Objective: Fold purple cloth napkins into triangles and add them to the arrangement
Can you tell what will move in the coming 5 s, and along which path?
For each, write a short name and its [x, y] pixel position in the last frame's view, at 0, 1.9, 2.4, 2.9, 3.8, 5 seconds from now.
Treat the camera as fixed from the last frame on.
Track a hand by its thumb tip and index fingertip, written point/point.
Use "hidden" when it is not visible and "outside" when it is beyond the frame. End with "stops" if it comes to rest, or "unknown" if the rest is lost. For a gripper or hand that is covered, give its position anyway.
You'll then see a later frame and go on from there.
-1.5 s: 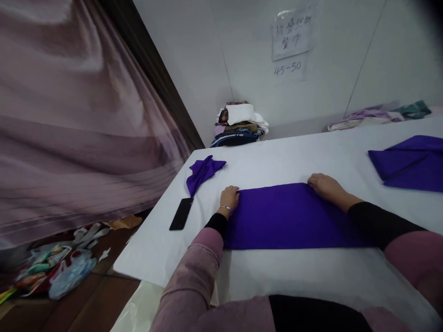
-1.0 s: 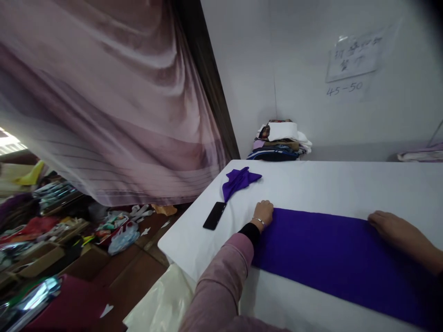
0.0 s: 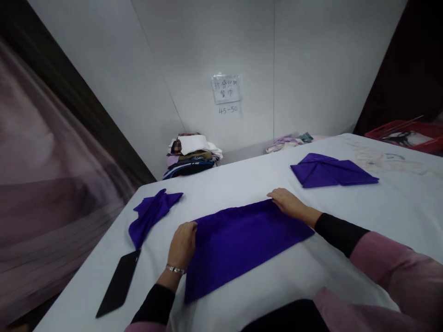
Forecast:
purple cloth napkin: [242, 242] [232, 174] [237, 239] [241, 243] [239, 226] [240, 225]
right hand: [274, 199]/[268, 199] [323, 155]/[314, 153] [321, 245]/[314, 246] unknown

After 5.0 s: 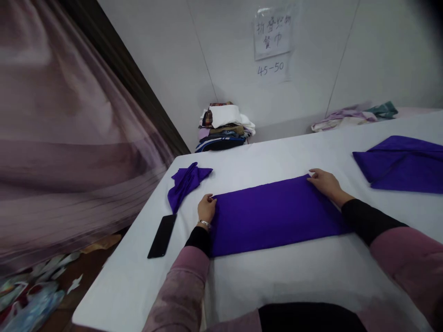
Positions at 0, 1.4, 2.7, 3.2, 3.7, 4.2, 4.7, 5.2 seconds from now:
left hand: [215, 200]/[213, 195] [211, 202]/[209, 197] [278, 238]/[274, 218] [282, 240]/[275, 220] [274, 233]/[268, 216] [238, 237]/[225, 222] [265, 236]/[255, 217] [211, 239]/[205, 227]
right hand: [308, 178]/[307, 173] [306, 179]/[307, 173] [275, 240]/[273, 213] [263, 204]/[266, 191] [273, 211]/[275, 193] [300, 230]/[295, 209] [275, 241]/[272, 217] [337, 231]/[337, 210]

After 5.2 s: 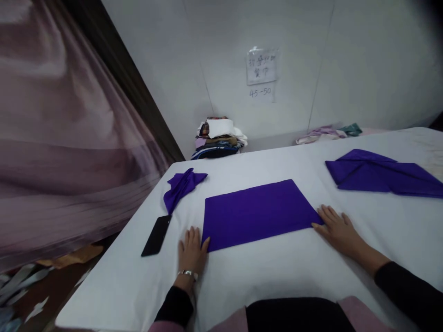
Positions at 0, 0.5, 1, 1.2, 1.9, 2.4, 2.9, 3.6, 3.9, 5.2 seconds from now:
purple cloth napkin: [255, 213] [255, 213] [255, 213] [255, 213] [255, 213] [255, 213] [255, 213] [255, 213] [255, 213] [275, 194]
left hand: [205, 237]/[199, 227] [241, 202]/[237, 194] [242, 202]/[236, 194] [241, 202]/[234, 194] [237, 214]/[227, 205] [241, 220]/[232, 208] [240, 222]/[230, 211] [226, 233]/[215, 222] [213, 238]/[201, 229] [296, 221]/[291, 205]
right hand: [313, 224]/[314, 208] [239, 206]/[242, 194] [282, 190]/[286, 181] [284, 190]/[286, 182] [284, 189]/[287, 181] [241, 232]/[241, 214] [310, 217]/[309, 204] [272, 226]/[269, 209] [320, 227]/[311, 211] [290, 213]/[289, 210]

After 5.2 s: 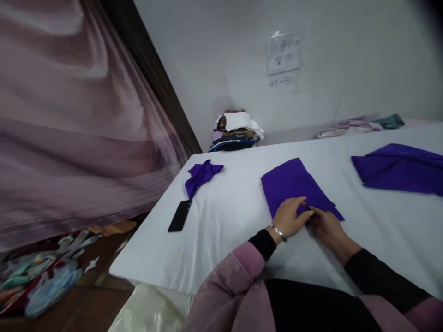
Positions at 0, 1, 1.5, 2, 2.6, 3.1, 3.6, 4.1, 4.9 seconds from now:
purple cloth napkin: [292, 186] [299, 197] [299, 197] [299, 199] [290, 209] [290, 209] [289, 209] [296, 212] [293, 213]
left hand: [313, 213]/[309, 198] [280, 225]/[285, 222] [278, 226]/[282, 225] [279, 226]/[280, 225] [252, 223]/[256, 224] [291, 234]/[292, 220] unknown
right hand: [306, 206]/[306, 203] [337, 211]/[335, 202] [341, 215]/[336, 206] [341, 216]/[335, 205] [322, 240]/[313, 226] [316, 188]/[313, 190] [316, 190]/[315, 192] [295, 190]/[291, 186] [268, 191]/[267, 183]

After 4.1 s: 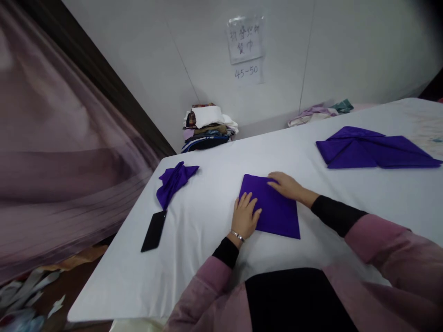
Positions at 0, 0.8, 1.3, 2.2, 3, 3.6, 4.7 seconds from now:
left hand: [260, 212]/[258, 201] [257, 213]/[248, 200] [258, 216]/[248, 199] [255, 210]/[247, 198] [255, 210]/[247, 198] [256, 212]/[247, 199] [253, 242]/[240, 223]
right hand: [269, 183]/[266, 179] [246, 187]/[244, 178] [245, 199]/[240, 192] [272, 185]/[274, 174] [276, 197]/[276, 182] [243, 193]/[239, 184] [243, 191]/[239, 183]

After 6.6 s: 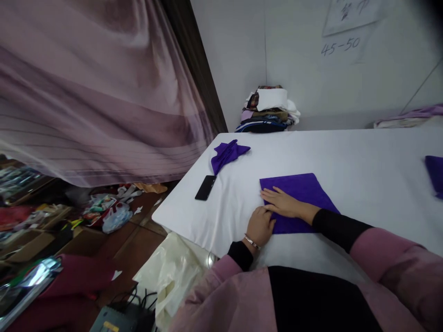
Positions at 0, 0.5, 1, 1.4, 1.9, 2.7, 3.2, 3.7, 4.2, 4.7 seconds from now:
purple cloth napkin: [296, 198] [296, 198] [296, 198] [296, 198] [302, 202] [301, 204] [313, 221] [292, 212] [291, 210] [289, 208]
left hand: [275, 220]/[277, 214] [275, 222]/[277, 214] [273, 191]/[271, 182] [277, 191]/[271, 181] [292, 202]/[289, 191] [315, 226]/[324, 225] [295, 257]/[301, 239] [270, 229]/[266, 212] [264, 232]/[262, 216] [261, 233]/[261, 217]
right hand: [266, 207]/[259, 197] [261, 189]/[257, 180] [275, 192]/[274, 180] [297, 183]/[296, 174] [352, 194]/[345, 194] [344, 236]/[332, 214] [342, 248]/[323, 238] [295, 195]/[290, 184] [294, 193]/[290, 183] [293, 192]/[289, 182]

